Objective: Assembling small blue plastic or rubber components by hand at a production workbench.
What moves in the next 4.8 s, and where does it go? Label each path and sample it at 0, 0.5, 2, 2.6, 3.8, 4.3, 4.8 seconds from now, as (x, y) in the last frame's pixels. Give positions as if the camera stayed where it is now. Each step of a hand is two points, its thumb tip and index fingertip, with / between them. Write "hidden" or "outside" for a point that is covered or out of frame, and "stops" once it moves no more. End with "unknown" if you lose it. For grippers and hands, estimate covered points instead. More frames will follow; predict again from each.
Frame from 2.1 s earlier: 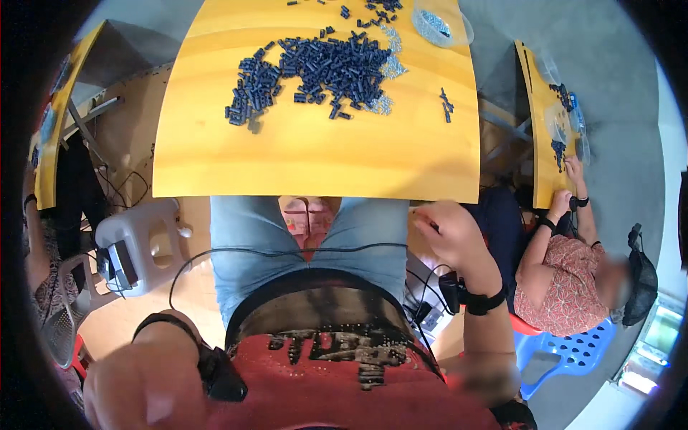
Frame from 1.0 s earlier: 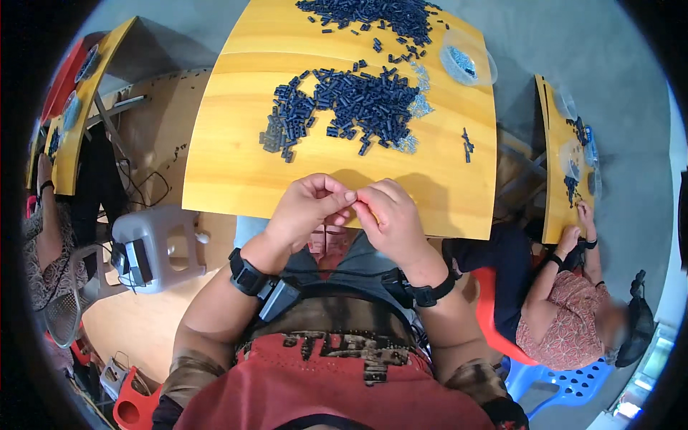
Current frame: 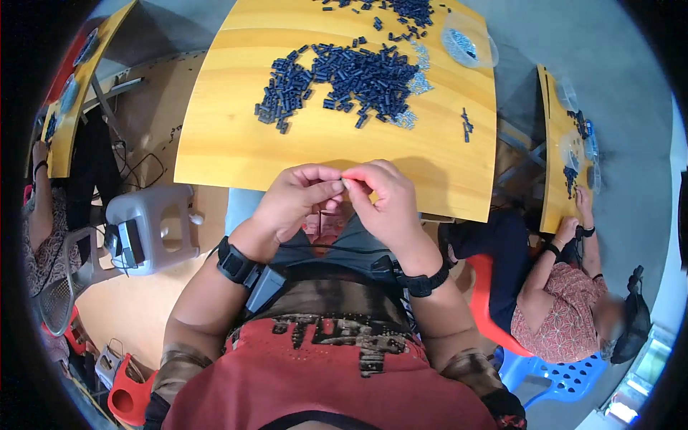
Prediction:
small dark blue plastic sleeve: (343, 178) (324, 159) (327, 162) (328, 162) (341, 179) (349, 185) (352, 187)
tiny silver metal insert: hidden hidden (399, 141) hidden hidden (356, 186) (354, 187)
left hand: (335, 184)/(342, 180) (317, 165)/(325, 162) (320, 168)/(326, 165) (321, 169)/(327, 165) (334, 189)/(337, 182) (341, 196)/(344, 185) (344, 197)/(347, 188)
right hand: (351, 183)/(353, 179) (408, 133)/(407, 132) (404, 146)/(405, 143) (397, 154)/(400, 151) (390, 155)/(392, 150) (363, 184)/(363, 173) (359, 188)/(360, 180)

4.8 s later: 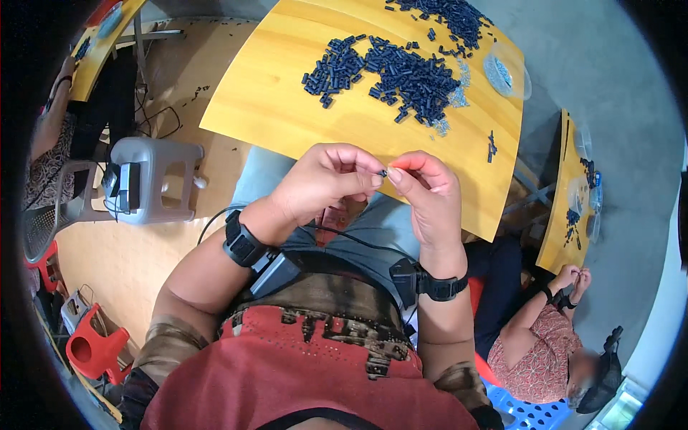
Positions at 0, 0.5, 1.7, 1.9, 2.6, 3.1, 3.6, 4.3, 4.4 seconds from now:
small dark blue plastic sleeve: (383, 173) (384, 174) (380, 171) (376, 174) (363, 160) (354, 152) (350, 146) (351, 153) (351, 152)
left hand: (374, 180)/(377, 173) (377, 183)/(378, 176) (370, 169)/(375, 177) (365, 163)/(373, 173) (370, 184)/(373, 186) (348, 157)/(350, 158) (341, 148)/(345, 153) (345, 153)/(348, 158) (345, 153)/(349, 158)
right hand: (392, 173)/(394, 167) (392, 173)/(395, 168) (374, 189)/(386, 170) (374, 187)/(385, 171) (373, 193)/(379, 180) (386, 168)/(393, 146) (399, 134)/(403, 128) (342, 91)/(340, 88) (342, 91)/(340, 88)

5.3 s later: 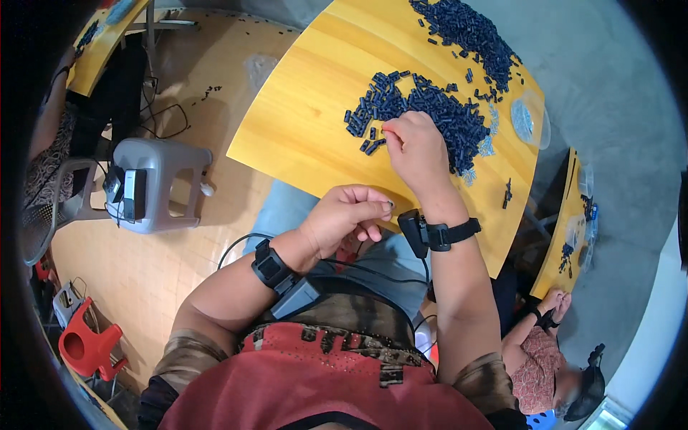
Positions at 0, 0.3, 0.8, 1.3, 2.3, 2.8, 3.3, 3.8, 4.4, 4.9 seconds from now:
small dark blue plastic sleeve: (391, 204) (391, 205) (389, 203) (389, 201) (402, 235) (408, 242) (405, 248) (402, 246) (400, 235) (402, 234)
small dark blue plastic plug: hidden hidden (409, 168) (411, 172) (409, 234) (415, 243) (411, 251) (405, 247) (406, 232) (406, 230)
left hand: (385, 206)/(388, 209) (386, 206)/(387, 209) (384, 204)/(385, 208) (382, 204)/(383, 208) (396, 237)/(396, 236) (402, 246)/(401, 242) (398, 252)/(400, 249) (396, 250)/(398, 248) (392, 240)/(392, 239) (392, 236)/(395, 234)
right hand: (389, 135)/(388, 133) (400, 150)/(399, 149) (419, 171)/(419, 165) (418, 179)/(418, 174) (416, 239)/(416, 231) (421, 247)/(424, 242) (419, 256)/(419, 251) (414, 250)/(415, 248) (406, 249)/(412, 230) (392, 249)/(409, 225)

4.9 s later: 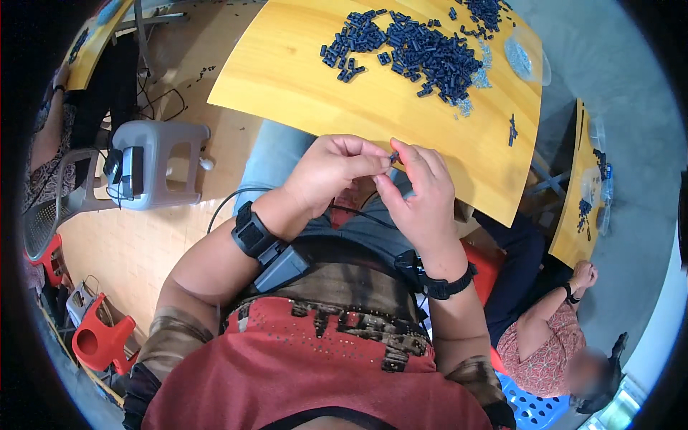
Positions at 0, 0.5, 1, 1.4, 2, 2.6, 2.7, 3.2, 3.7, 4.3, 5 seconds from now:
left hand: (380, 163)/(384, 163) (385, 165)/(388, 170) (382, 167)/(382, 173) (376, 177)/(375, 186) (376, 210)/(378, 213) (356, 224)/(359, 224) (355, 221)/(358, 220) (370, 186)/(369, 196) (379, 195)/(378, 202) (377, 167)/(383, 174) (341, 105)/(350, 110)
right hand: (381, 179)/(396, 148) (384, 178)/(397, 151) (378, 182)/(385, 158) (375, 192)/(381, 168) (379, 220)/(396, 210) (359, 237)/(375, 229) (356, 235)/(373, 225) (366, 205)/(380, 197) (461, 211)/(458, 214) (449, 249)/(453, 250) (405, 91)/(406, 87)

